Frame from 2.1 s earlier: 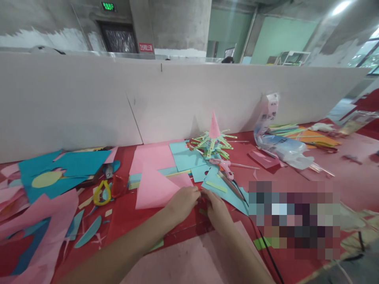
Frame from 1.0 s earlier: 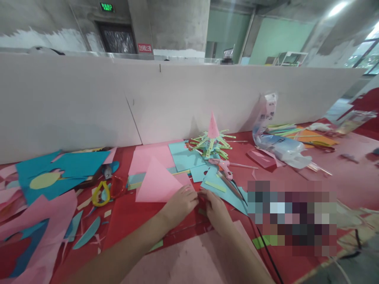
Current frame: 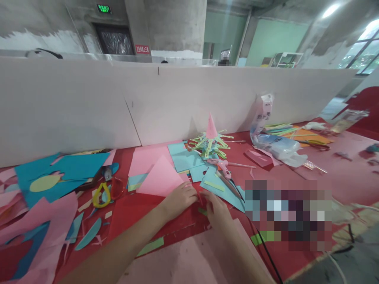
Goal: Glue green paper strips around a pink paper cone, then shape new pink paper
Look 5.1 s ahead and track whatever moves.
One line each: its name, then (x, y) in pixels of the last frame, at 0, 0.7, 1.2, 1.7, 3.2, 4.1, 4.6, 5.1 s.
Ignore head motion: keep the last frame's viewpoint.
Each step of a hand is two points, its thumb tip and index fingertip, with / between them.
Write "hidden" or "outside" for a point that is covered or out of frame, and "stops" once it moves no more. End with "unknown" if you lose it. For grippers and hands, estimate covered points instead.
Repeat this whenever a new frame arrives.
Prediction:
pink paper sheet with curved edge: (162, 180) (165, 176) (164, 177) (165, 175) (167, 172) (171, 169) stops
right hand: (211, 205)/(200, 195) (198, 224)/(196, 204) (200, 221)/(195, 205) unknown

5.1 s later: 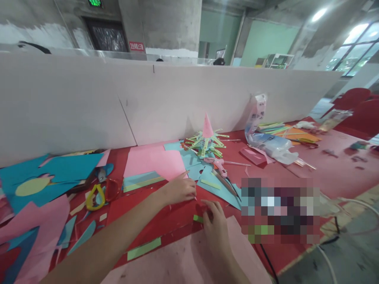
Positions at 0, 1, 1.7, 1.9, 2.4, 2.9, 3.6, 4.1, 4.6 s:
pink paper sheet with curved edge: (169, 166) (168, 164) (165, 191) (161, 189) (153, 189) (150, 193) (155, 193) (152, 196) (147, 198)
left hand: (196, 197)/(194, 197) (192, 192)/(196, 195) (141, 147)/(141, 142) (146, 150)/(148, 147) (146, 150)/(147, 146) (147, 149)/(151, 145) (147, 146)/(154, 142) (144, 148)/(154, 144) (137, 144)/(150, 146)
right hand: (207, 211)/(201, 203) (200, 194)/(200, 198) (174, 138)/(168, 147) (163, 146)/(158, 159) (153, 157)/(164, 162) (156, 160)/(163, 165) (153, 161)/(154, 172) (151, 165)/(150, 172) (150, 168)/(159, 179)

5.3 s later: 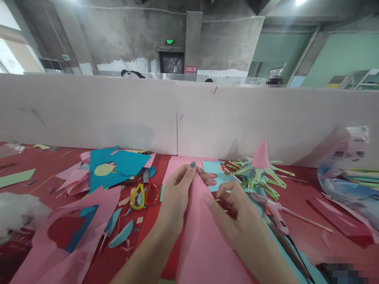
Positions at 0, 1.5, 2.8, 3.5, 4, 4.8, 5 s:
left hand: (198, 166)/(202, 174) (208, 170)/(198, 174) (204, 167)/(201, 175) (204, 169)/(204, 178) (201, 170)/(204, 174) (198, 166)/(200, 177) (198, 167)/(197, 179)
right hand: (209, 196)/(217, 201) (210, 197)/(220, 215) (210, 197)/(219, 215) (211, 191)/(222, 208) (209, 195)/(219, 210) (204, 192)/(217, 211) (206, 192)/(221, 212)

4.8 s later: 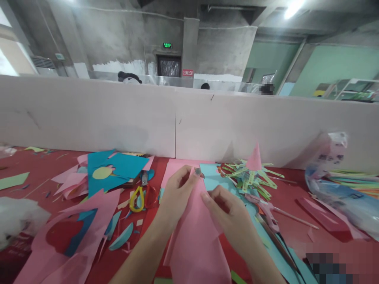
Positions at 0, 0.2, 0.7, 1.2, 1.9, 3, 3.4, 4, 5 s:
pink paper sheet with curved edge: (198, 235) (197, 235) (195, 232) (196, 232) (206, 235) (204, 238) (203, 238) (212, 240) (215, 244)
left hand: (198, 169)/(201, 180) (199, 170)/(198, 181) (199, 170)/(198, 180) (197, 170)/(196, 180) (208, 172)/(208, 185) (208, 180)/(212, 177) (205, 180)/(212, 178) (212, 184)/(225, 188) (209, 188)/(218, 187)
right hand: (204, 193)/(216, 210) (206, 193)/(220, 211) (205, 193)/(217, 210) (211, 191)/(211, 205) (207, 210)/(200, 187) (206, 195)/(200, 183) (206, 198)/(200, 190) (209, 197)/(202, 187) (203, 202)/(195, 186)

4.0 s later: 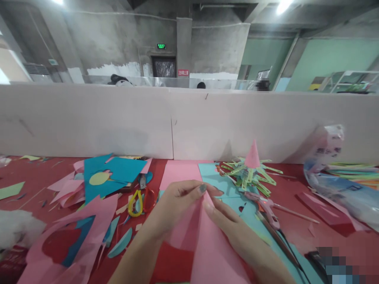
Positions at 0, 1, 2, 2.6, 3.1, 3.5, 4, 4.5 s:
pink paper sheet with curved edge: (208, 245) (211, 249) (210, 253) (213, 249) (206, 253) (207, 251) (211, 253) (207, 257)
left hand: (207, 186)/(220, 189) (204, 190)/(214, 189) (212, 191)/(219, 198) (212, 187)/(217, 189) (214, 193)/(215, 197) (214, 192)/(223, 190) (208, 182)/(221, 197) (210, 190)/(213, 202)
right hand: (204, 199)/(198, 188) (198, 205)/(191, 188) (191, 225)/(190, 210) (197, 211)/(193, 217) (192, 234)/(188, 211) (190, 226)/(188, 207) (194, 234)/(191, 218) (189, 234)/(184, 214)

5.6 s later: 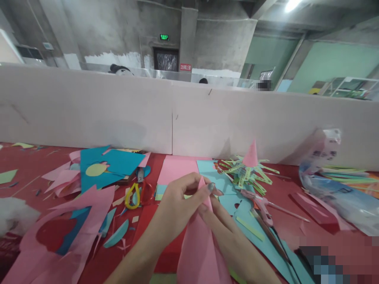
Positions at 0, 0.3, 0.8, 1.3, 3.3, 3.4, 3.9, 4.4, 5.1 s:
pink paper sheet with curved edge: (200, 241) (197, 242) (198, 240) (195, 238) (202, 226) (201, 226) (196, 221) (198, 222) (202, 228)
pink hot glue gun: (261, 205) (261, 205) (261, 205) (261, 205) hidden (277, 196) (238, 200) (234, 202) (234, 201)
left hand: (210, 184)/(213, 194) (206, 180)/(207, 193) (202, 174)/(208, 178) (200, 172)/(205, 180) (197, 171)/(199, 175) (195, 171)/(198, 174) (193, 172)/(194, 173) (194, 173)/(195, 175) (199, 176)/(202, 179)
right hand: (199, 200)/(195, 185) (195, 205)/(195, 182) (192, 199)/(189, 177) (190, 201)/(189, 180) unknown

